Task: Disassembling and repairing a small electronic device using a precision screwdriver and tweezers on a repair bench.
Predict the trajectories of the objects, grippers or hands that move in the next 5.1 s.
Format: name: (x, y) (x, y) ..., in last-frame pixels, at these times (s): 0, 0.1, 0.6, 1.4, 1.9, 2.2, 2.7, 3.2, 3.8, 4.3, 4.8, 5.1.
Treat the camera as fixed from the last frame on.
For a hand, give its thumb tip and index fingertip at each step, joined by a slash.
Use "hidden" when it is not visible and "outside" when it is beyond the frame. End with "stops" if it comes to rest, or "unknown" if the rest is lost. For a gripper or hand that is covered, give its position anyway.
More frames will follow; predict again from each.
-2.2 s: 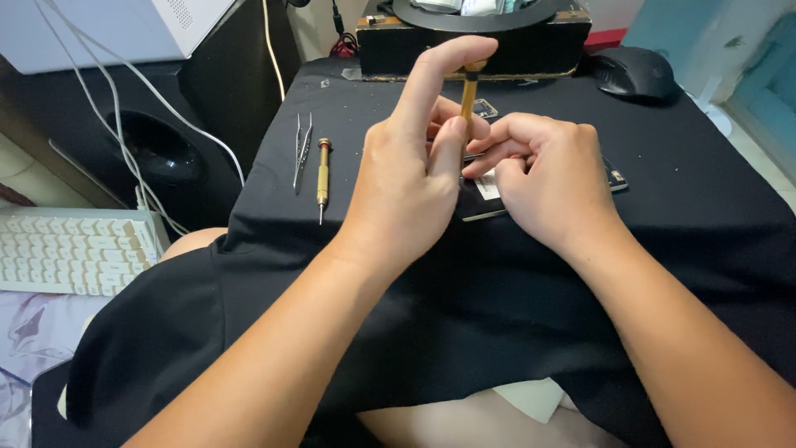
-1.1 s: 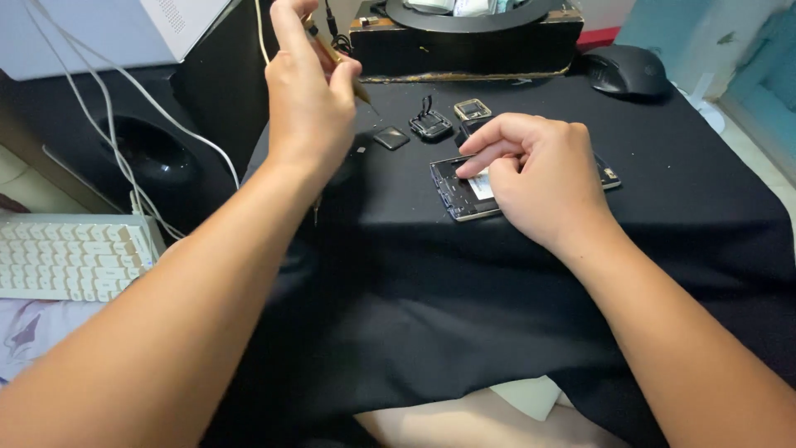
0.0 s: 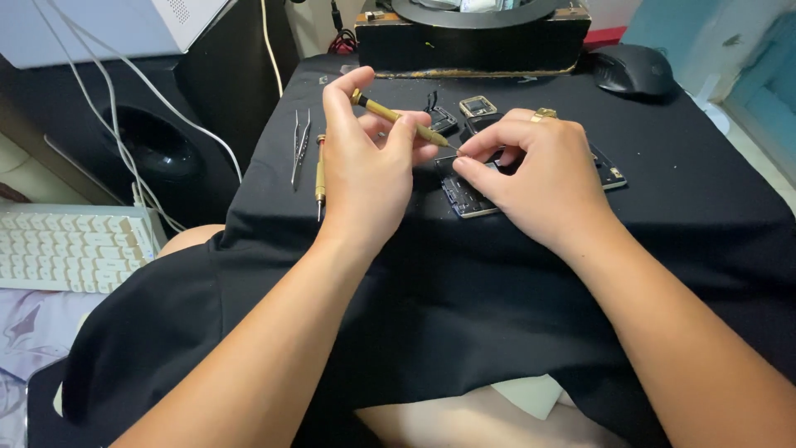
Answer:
gold precision screwdriver with black collar: (402, 121) (401, 122) (403, 122) (439, 121) (448, 124) (467, 123) (478, 125) (477, 124) (341, 63) (337, 72) (378, 98) (399, 115)
left hand: (413, 115)/(375, 76) (412, 116)/(376, 75) (408, 119)/(379, 73) (453, 133)/(426, 49) (459, 134)/(442, 51) (463, 133)/(478, 46) (458, 139)/(501, 56) (467, 144)/(498, 57) (355, 68)/(324, 6) (347, 72)/(322, 23) (383, 96)/(351, 45) (406, 111)/(375, 63)
right hand: (457, 164)/(460, 161) (460, 162)/(460, 161) (461, 164)/(461, 162) (522, 160)/(474, 153) (517, 156)/(474, 154) (518, 164)/(476, 157) (508, 156)/(476, 161) (495, 153)/(479, 166) (513, 163)/(472, 161) (511, 160)/(472, 162) (460, 161)/(456, 147) (459, 160)/(461, 159)

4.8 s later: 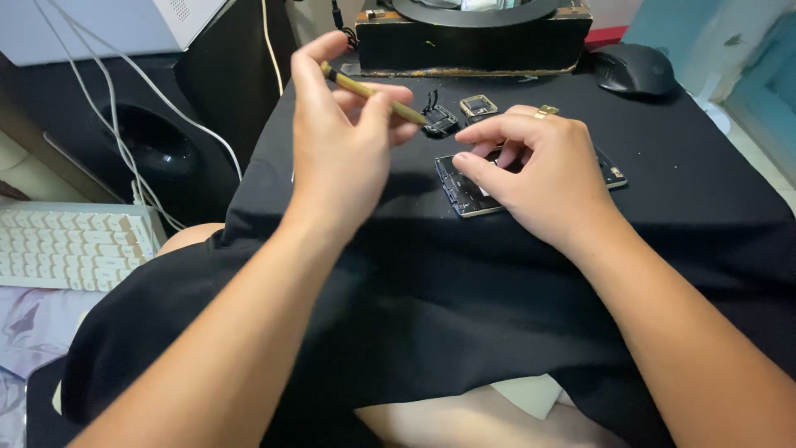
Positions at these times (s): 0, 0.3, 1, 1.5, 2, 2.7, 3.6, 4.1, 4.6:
gold precision screwdriver with black collar: (378, 97) (399, 114) (403, 113) (430, 125) (443, 130) (476, 134) (460, 131) (384, 120) (386, 125)
opened smartphone: (529, 179) (529, 179) (529, 179) (529, 179) (529, 179) (529, 179) (529, 179) (539, 169) (604, 196)
left hand: (383, 94)/(352, 44) (406, 110)/(375, 61) (411, 110)/(383, 57) (442, 135)/(419, 51) (456, 146)/(444, 62) (460, 154)/(505, 75) (468, 156)/(474, 56) (389, 116)/(357, 62) (391, 121)/(362, 69)
right hand: (460, 161)/(456, 146) (459, 159)/(461, 158) (462, 163)/(466, 165) (513, 158)/(464, 152) (510, 155)/(463, 151) (500, 153)/(475, 162) (503, 163)/(468, 156) (509, 220)/(518, 151) (555, 204)/(596, 163)

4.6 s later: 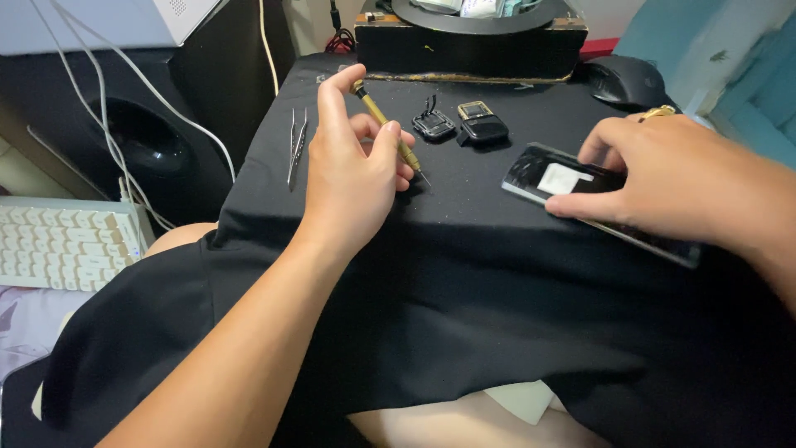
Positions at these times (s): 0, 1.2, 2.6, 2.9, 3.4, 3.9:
gold precision screwdriver with black collar: (387, 128) (389, 104) (434, 102) (430, 101) (423, 102) (337, 54)
opened smartphone: (599, 204) (513, 190) stops
left hand: (393, 125)/(364, 71) (399, 104)/(368, 36) (432, 121)/(451, 40) (428, 115)/(445, 32) (421, 131)/(429, 30) (351, 56)/(335, 38)
right hand: (552, 211)/(591, 172) (471, 241)/(464, 160) (449, 236)/(443, 176) stops

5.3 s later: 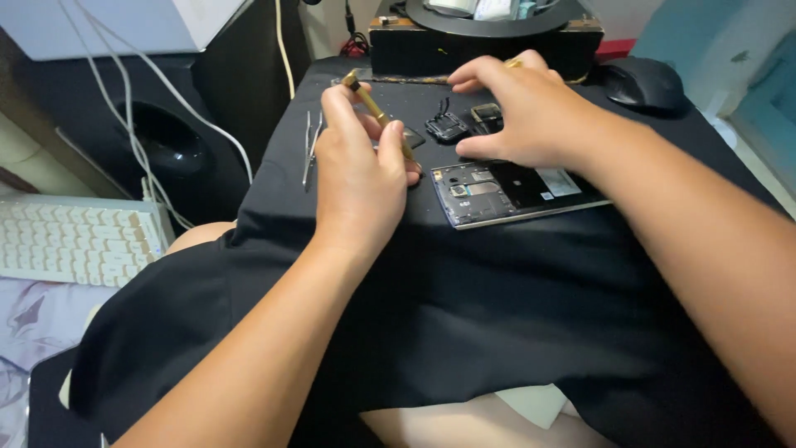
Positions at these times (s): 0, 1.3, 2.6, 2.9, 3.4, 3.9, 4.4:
black smartwatch cover: (493, 127) (493, 127) (493, 127) (565, 168) (573, 161) (567, 173) (556, 167)
right hand: (460, 155)/(451, 83) (520, 139)/(496, 98) (575, 185)/(578, 136) (569, 185)/(561, 157) (601, 185)/(548, 139) (601, 173)/(576, 172) (567, 185)/(554, 158)

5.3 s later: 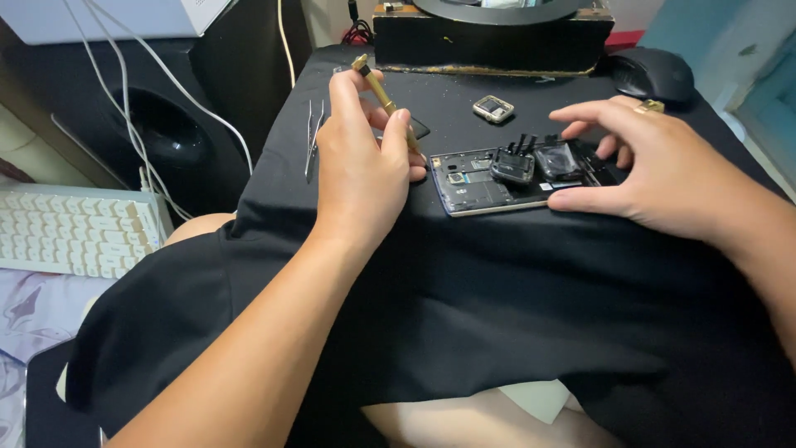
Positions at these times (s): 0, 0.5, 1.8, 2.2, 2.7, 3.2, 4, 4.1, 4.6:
gold precision screwdriver with black collar: (389, 107) (397, 93) (443, 81) (444, 80) (441, 81) (440, 81) (378, 36) (362, 31) (362, 42)
left hand: (405, 111)/(385, 80) (411, 101)/(373, 26) (452, 107)/(452, 11) (450, 101)/(449, 11) (444, 113)/(443, 10) (441, 108)/(437, 8) (397, 51)/(367, 13) (377, 46)/(361, 11) (370, 39)/(350, 26)
right hand: (558, 205)/(551, 121) (531, 205)/(529, 123) (532, 207)/(534, 118) (532, 206)/(533, 119) (531, 206)/(534, 120) (531, 206)/(531, 122) stops

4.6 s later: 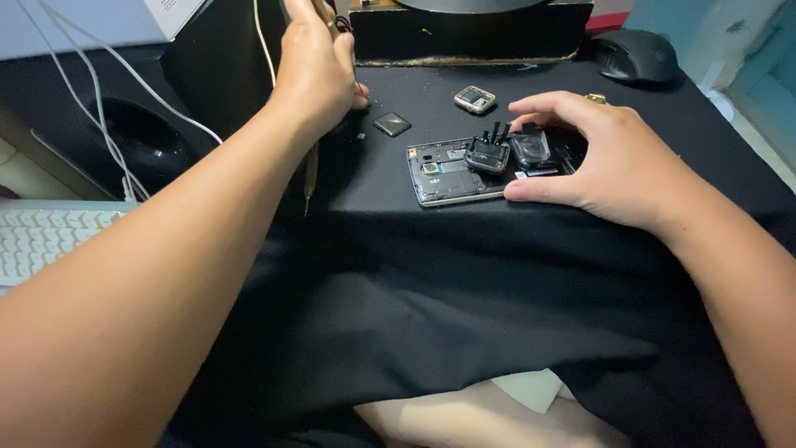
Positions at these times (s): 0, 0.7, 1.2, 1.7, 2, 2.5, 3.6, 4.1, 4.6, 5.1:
gold precision screwdriver with black collar: (338, 37) (429, 67) (440, 69) (482, 66) (471, 65) (466, 64) (335, 41) (317, 31) (320, 63) (334, 62)
black smartwatch cover: (531, 148) (531, 148) (531, 148) (531, 148) (531, 148) (531, 148) (531, 148) (531, 145) (540, 124) (525, 88)
left hand: (346, 33)/(325, 21) (444, 85)/outside (456, 91)/(437, 1) (481, 92)/outside (477, 92)/outside (478, 96)/outside (354, 48)/(336, 31) (329, 28)/(315, 22) (340, 64)/(323, 51) (358, 70)/(342, 51)
right hand: (512, 193)/(509, 111) (512, 193)/(509, 112) (512, 195)/(509, 112) (512, 196)/(509, 113) (512, 194)/(509, 110) (513, 195)/(510, 113) (532, 171)/(525, 114) (528, 171)/(526, 128) (550, 133)/(546, 105) (488, 91)/(489, 65)

